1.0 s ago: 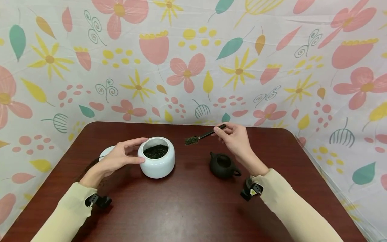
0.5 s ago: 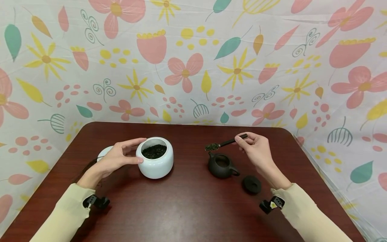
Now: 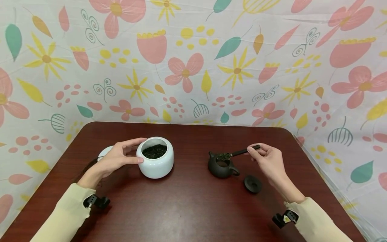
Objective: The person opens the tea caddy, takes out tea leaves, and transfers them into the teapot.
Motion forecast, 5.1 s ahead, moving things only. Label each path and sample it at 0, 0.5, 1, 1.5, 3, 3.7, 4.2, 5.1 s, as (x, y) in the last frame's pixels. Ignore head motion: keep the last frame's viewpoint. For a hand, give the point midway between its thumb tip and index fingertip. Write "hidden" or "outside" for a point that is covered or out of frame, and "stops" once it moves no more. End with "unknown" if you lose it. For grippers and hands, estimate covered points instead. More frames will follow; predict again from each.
dark long-handled tea scoop: (238, 153) (239, 154) (237, 153) (235, 154) (185, 132) (161, 140) (161, 142) (162, 143)
right hand: (254, 149) (255, 150) (252, 149) (246, 151) (197, 128) (170, 135) (167, 138) (167, 141)

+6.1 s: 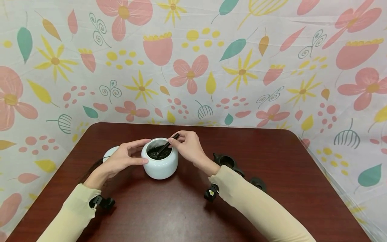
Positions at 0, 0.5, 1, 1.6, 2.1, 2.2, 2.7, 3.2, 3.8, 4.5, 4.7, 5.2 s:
dark long-handled tea scoop: (166, 146) (169, 144) (170, 142) (171, 142) (172, 140) (174, 139) (187, 135) (208, 137) (235, 145) (243, 152) (243, 153) (242, 155)
right hand: (175, 140) (180, 137) (182, 135) (183, 135) (186, 133) (188, 133) (202, 128) (223, 130) (251, 140) (258, 148) (258, 149) (255, 150)

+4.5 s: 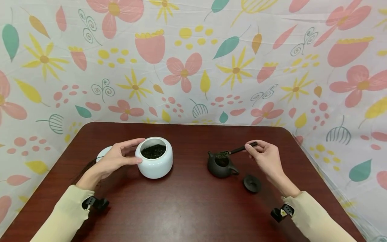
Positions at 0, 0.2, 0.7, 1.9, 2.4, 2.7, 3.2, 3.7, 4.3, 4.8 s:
dark long-handled tea scoop: (238, 150) (237, 151) (236, 153) (244, 153) (257, 153) (264, 155) (273, 159) (274, 162) (275, 165) (273, 166)
right hand: (252, 146) (252, 146) (249, 148) (259, 150) (273, 153) (280, 155) (287, 159) (289, 162) (291, 168) (289, 172)

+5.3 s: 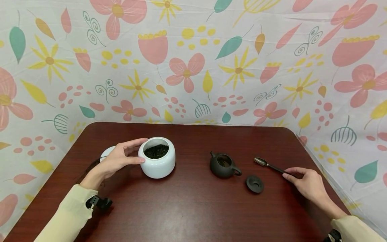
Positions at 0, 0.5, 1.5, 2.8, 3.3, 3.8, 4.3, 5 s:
left hand: (152, 150) (152, 150) (152, 151) (185, 163) (203, 175) (212, 172) (221, 169) (224, 163)
right hand: (291, 173) (290, 174) (289, 172) (267, 180) (263, 180) (261, 183) stops

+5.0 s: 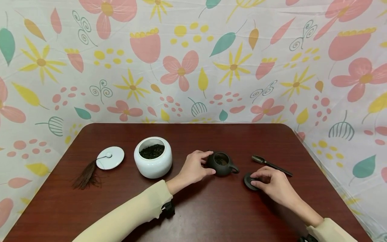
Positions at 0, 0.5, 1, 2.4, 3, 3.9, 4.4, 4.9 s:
small dark clay teapot lid: (252, 182) (252, 181) (252, 178) (228, 158) (223, 159) stops
right hand: (257, 180) (257, 180) (257, 176) (234, 156) (228, 156) stops

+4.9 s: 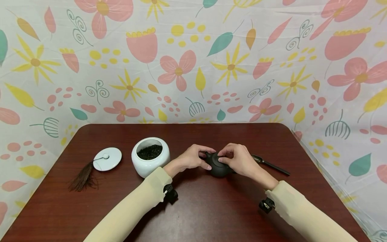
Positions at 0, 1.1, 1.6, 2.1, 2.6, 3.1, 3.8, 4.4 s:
left hand: (220, 161) (217, 154) (209, 166) (194, 177) (174, 185) (140, 175) (115, 153) (113, 153)
right hand: (225, 158) (227, 155) (220, 156) (208, 158) (196, 159) (186, 160) (176, 155) (172, 154)

